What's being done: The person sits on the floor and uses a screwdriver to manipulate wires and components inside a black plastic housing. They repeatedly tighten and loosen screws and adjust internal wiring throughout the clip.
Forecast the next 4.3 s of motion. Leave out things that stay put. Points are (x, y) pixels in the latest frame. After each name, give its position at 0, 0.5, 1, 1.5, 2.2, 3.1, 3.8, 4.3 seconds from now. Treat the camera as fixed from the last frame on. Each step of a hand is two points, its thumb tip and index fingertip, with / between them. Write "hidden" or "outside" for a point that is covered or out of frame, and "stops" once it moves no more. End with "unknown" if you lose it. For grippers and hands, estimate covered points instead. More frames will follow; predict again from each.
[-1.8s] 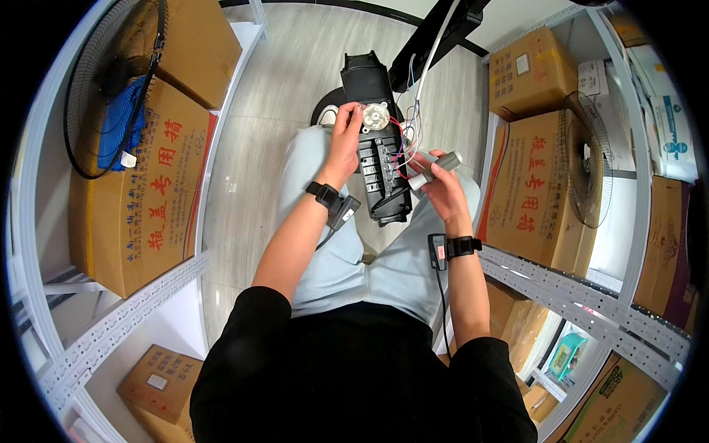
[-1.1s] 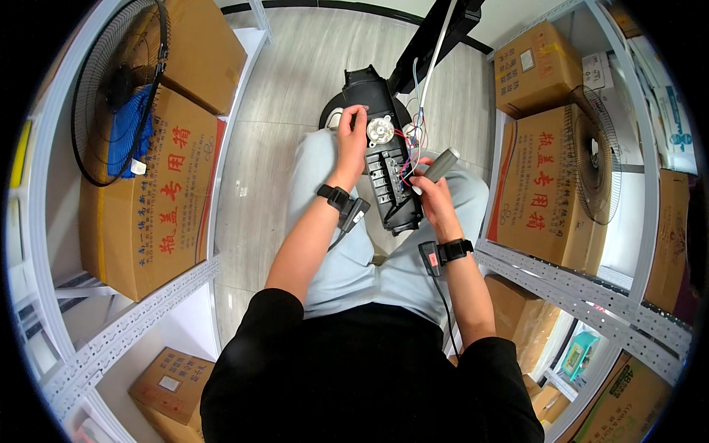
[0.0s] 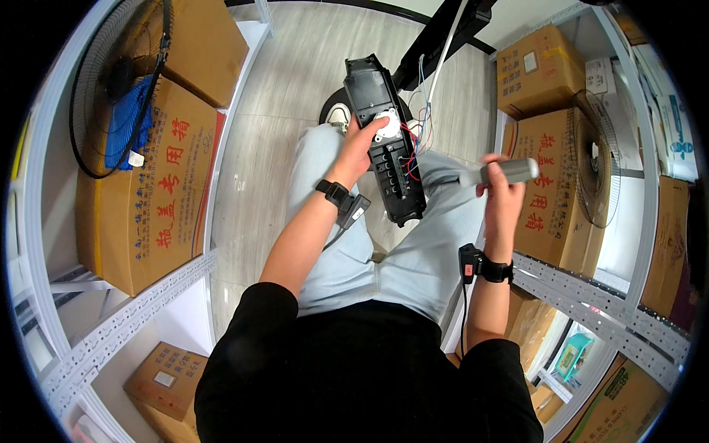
gray-handled screwdriver: (491, 174) (454, 135) (453, 132) (450, 131) (442, 112) stops
right hand: (490, 162)/(484, 159) (448, 139)/(465, 129) (444, 136)/(460, 126) (443, 139)/(458, 125) (446, 122)/(454, 106) (438, 113)/(451, 90) (443, 111)/(457, 86) (445, 115)/(458, 95)

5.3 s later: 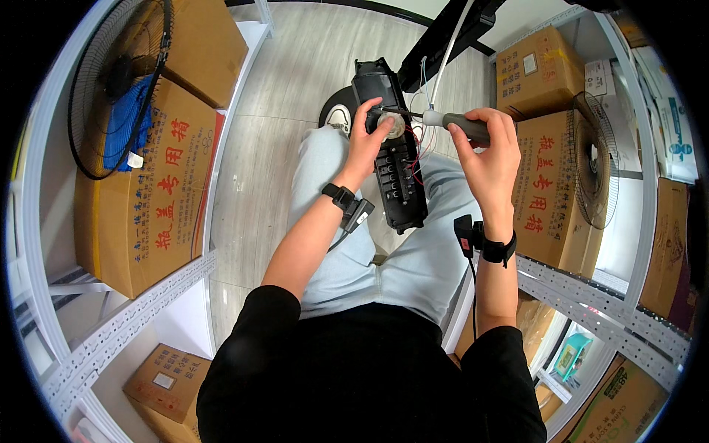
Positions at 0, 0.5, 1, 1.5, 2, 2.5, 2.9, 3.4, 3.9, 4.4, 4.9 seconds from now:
black plastic fan control housing: (391, 146) (392, 146) (387, 146) (382, 145) (381, 152) (384, 132) (381, 127) stops
gray-handled screwdriver: (452, 122) (456, 126) (480, 171) (447, 194) (439, 204) (434, 192) (455, 181) (441, 178) (440, 171) (433, 156) (432, 140)
round white timer mechanism: (392, 125) (394, 127) (383, 125) (377, 122) (376, 129) (380, 106) stops
wired push-button switch block: (403, 174) (403, 174) (397, 172) (392, 173) (393, 180) (392, 160) stops
left hand: (393, 120)/(383, 101) (384, 115)/(385, 111) (364, 108)/(371, 107) (357, 109)/(363, 106) (355, 106)/(354, 94) (389, 133)/(384, 118) (390, 138)/(381, 112) (394, 141)/(390, 114) (396, 140)/(389, 112) stops
right hand: (455, 126)/(470, 117) (462, 128)/(478, 119) (495, 180)/(471, 171) (426, 191)/(429, 182) (419, 209)/(419, 192) (414, 191)/(417, 174) (452, 202)/(461, 167) (443, 190)/(448, 172) (445, 183)/(449, 165) (431, 164)/(442, 144) (434, 144)/(461, 144)

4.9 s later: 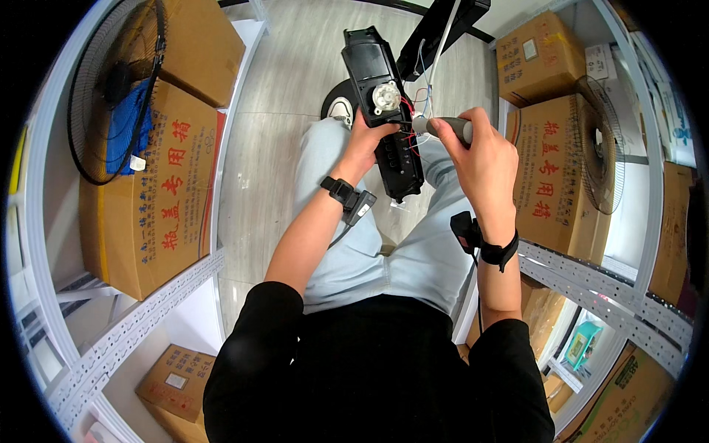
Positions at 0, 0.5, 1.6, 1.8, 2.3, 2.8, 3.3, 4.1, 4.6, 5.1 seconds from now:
gray-handled screwdriver: (435, 126) (431, 126) (438, 120) (440, 123) (440, 117) (441, 119) (440, 116) (443, 120) (459, 125) (473, 131)
left hand: (400, 127)/(387, 100) (398, 127)/(386, 99) (400, 129)/(387, 98) (399, 128)/(386, 97) (400, 128)/(388, 97) (398, 127)/(387, 96) (399, 128)/(389, 97) (398, 127)/(387, 97) (395, 126)/(374, 91) (401, 124)/(393, 99)
right hand: (438, 130)/(465, 129) (426, 132)/(441, 114) (441, 125)/(455, 108) (442, 129)/(455, 111) (433, 121)/(450, 105) (447, 120)/(463, 99) (447, 124)/(457, 104) (442, 124)/(455, 99) (465, 131)/(480, 120) (482, 136)/(500, 129)

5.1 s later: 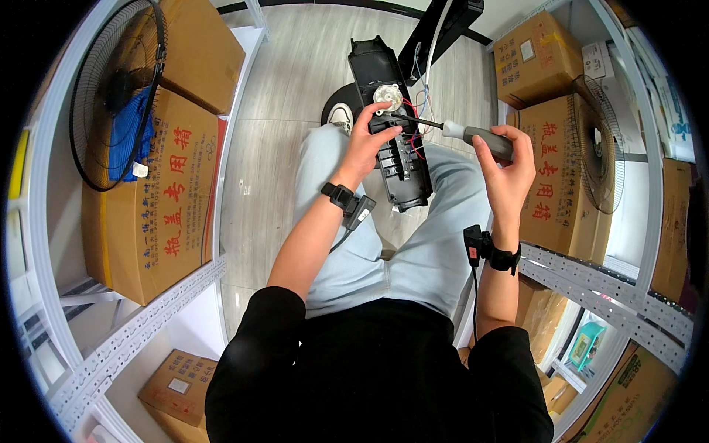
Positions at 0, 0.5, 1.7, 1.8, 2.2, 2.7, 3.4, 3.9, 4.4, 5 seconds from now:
black plastic fan control housing: (390, 122) (390, 122) (394, 127) (395, 127) (391, 123) (381, 119) (375, 113) stops
gray-handled screwdriver: (469, 134) (478, 135) (414, 98) (413, 86) (467, 96) (466, 175) (457, 184) (458, 182) (455, 183) (447, 175)
round white timer mechanism: (388, 97) (388, 99) (392, 102) (393, 102) (391, 100) (372, 93) stops
wired push-button switch block: (402, 154) (403, 155) (403, 159) (402, 160) (401, 156) (397, 146) (395, 141) stops
left hand: (398, 129)/(390, 105) (388, 117)/(392, 113) (397, 127)/(400, 112) (401, 134)/(400, 114) (397, 131)/(363, 92) (389, 126)/(378, 105) (390, 126)/(375, 102) (391, 127)/(375, 101) (390, 126)/(372, 101) (388, 126)/(369, 102)
right hand: (478, 139)/(496, 132) (487, 133)/(512, 126) (405, 104)/(411, 90) (405, 89)/(408, 74) (436, 92)/(451, 90) (469, 175)/(479, 166) (454, 187)/(466, 177) (455, 184)/(466, 173) (452, 187)/(465, 176) (446, 180)/(470, 170)

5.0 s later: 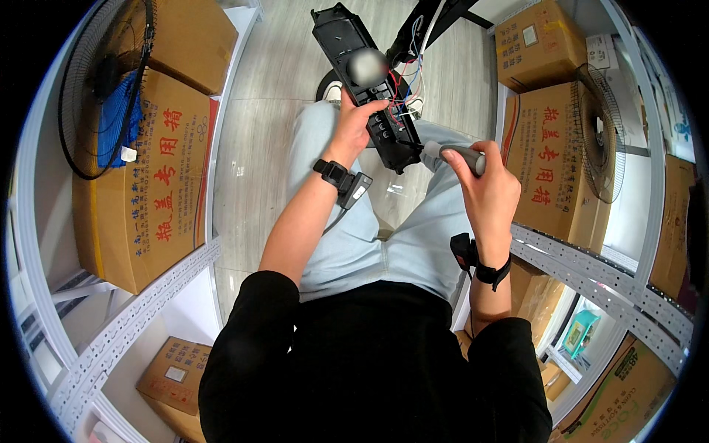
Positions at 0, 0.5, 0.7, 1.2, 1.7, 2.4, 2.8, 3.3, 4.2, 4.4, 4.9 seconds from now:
gray-handled screwdriver: (449, 153) (448, 151) (445, 147) (447, 148) (452, 147) (446, 145) (449, 144) (452, 143) (452, 148) (462, 151) (509, 147)
right hand: (448, 157)/(473, 148) (447, 156)/(460, 144) (447, 154)/(461, 141) (450, 151)/(465, 137) (454, 154)/(466, 137) (448, 152)/(462, 136) (454, 156)/(464, 139) (453, 151)/(465, 130) (454, 155)/(464, 138) (465, 159)/(480, 142) (487, 143)/(504, 126)

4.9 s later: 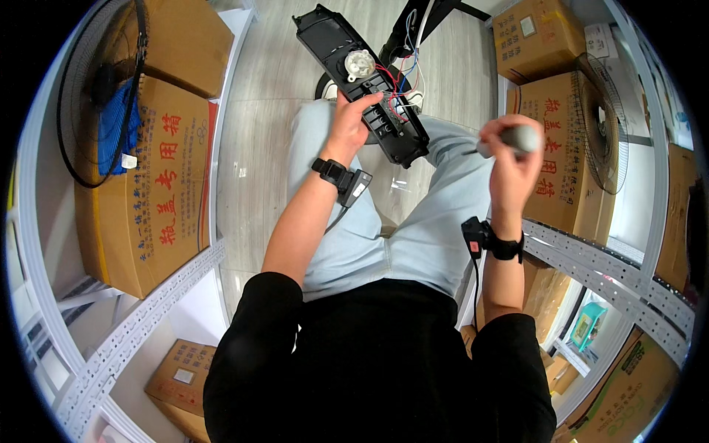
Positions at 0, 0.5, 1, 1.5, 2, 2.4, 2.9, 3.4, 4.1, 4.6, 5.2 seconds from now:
black plastic fan control housing: (363, 84) (356, 83) (364, 85) (378, 89) (370, 90) (362, 88) (357, 85) (346, 87) stops
gray-handled screwdriver: (510, 140) (421, 140) (421, 138) (381, 49) (424, 115) (408, 130) (454, 115) (435, 115) (412, 112) (375, 85) (415, 75)
round white timer mechanism: (359, 64) (354, 63) (367, 67) (378, 78) (370, 69) (365, 68) (352, 63) (338, 68) (339, 70) (347, 75) (398, 69)
wired push-button switch block: (390, 113) (388, 112) (394, 115) (400, 124) (393, 119) (391, 112) (418, 93) (410, 109) (398, 101) hidden hidden
left hand: (380, 95)/(368, 72) (379, 94)/(365, 72) (385, 99)/(373, 76) (393, 110)/(385, 86) (385, 99)/(377, 77) (372, 89)/(368, 75) (363, 88)/(359, 79) (351, 90)/(349, 78) (350, 91)/(345, 80) (355, 99)/(352, 81) (351, 103)/(347, 85)
right hand: (487, 136)/(503, 119) (403, 137)/(414, 133) (406, 139)/(412, 126) (366, 52)/(374, 40) (403, 116)/(418, 105) (394, 132)/(404, 116) (430, 114)/(438, 105) (423, 122)/(428, 107) (401, 120)/(408, 106) (356, 93)/(363, 64) (393, 79)/(409, 57)

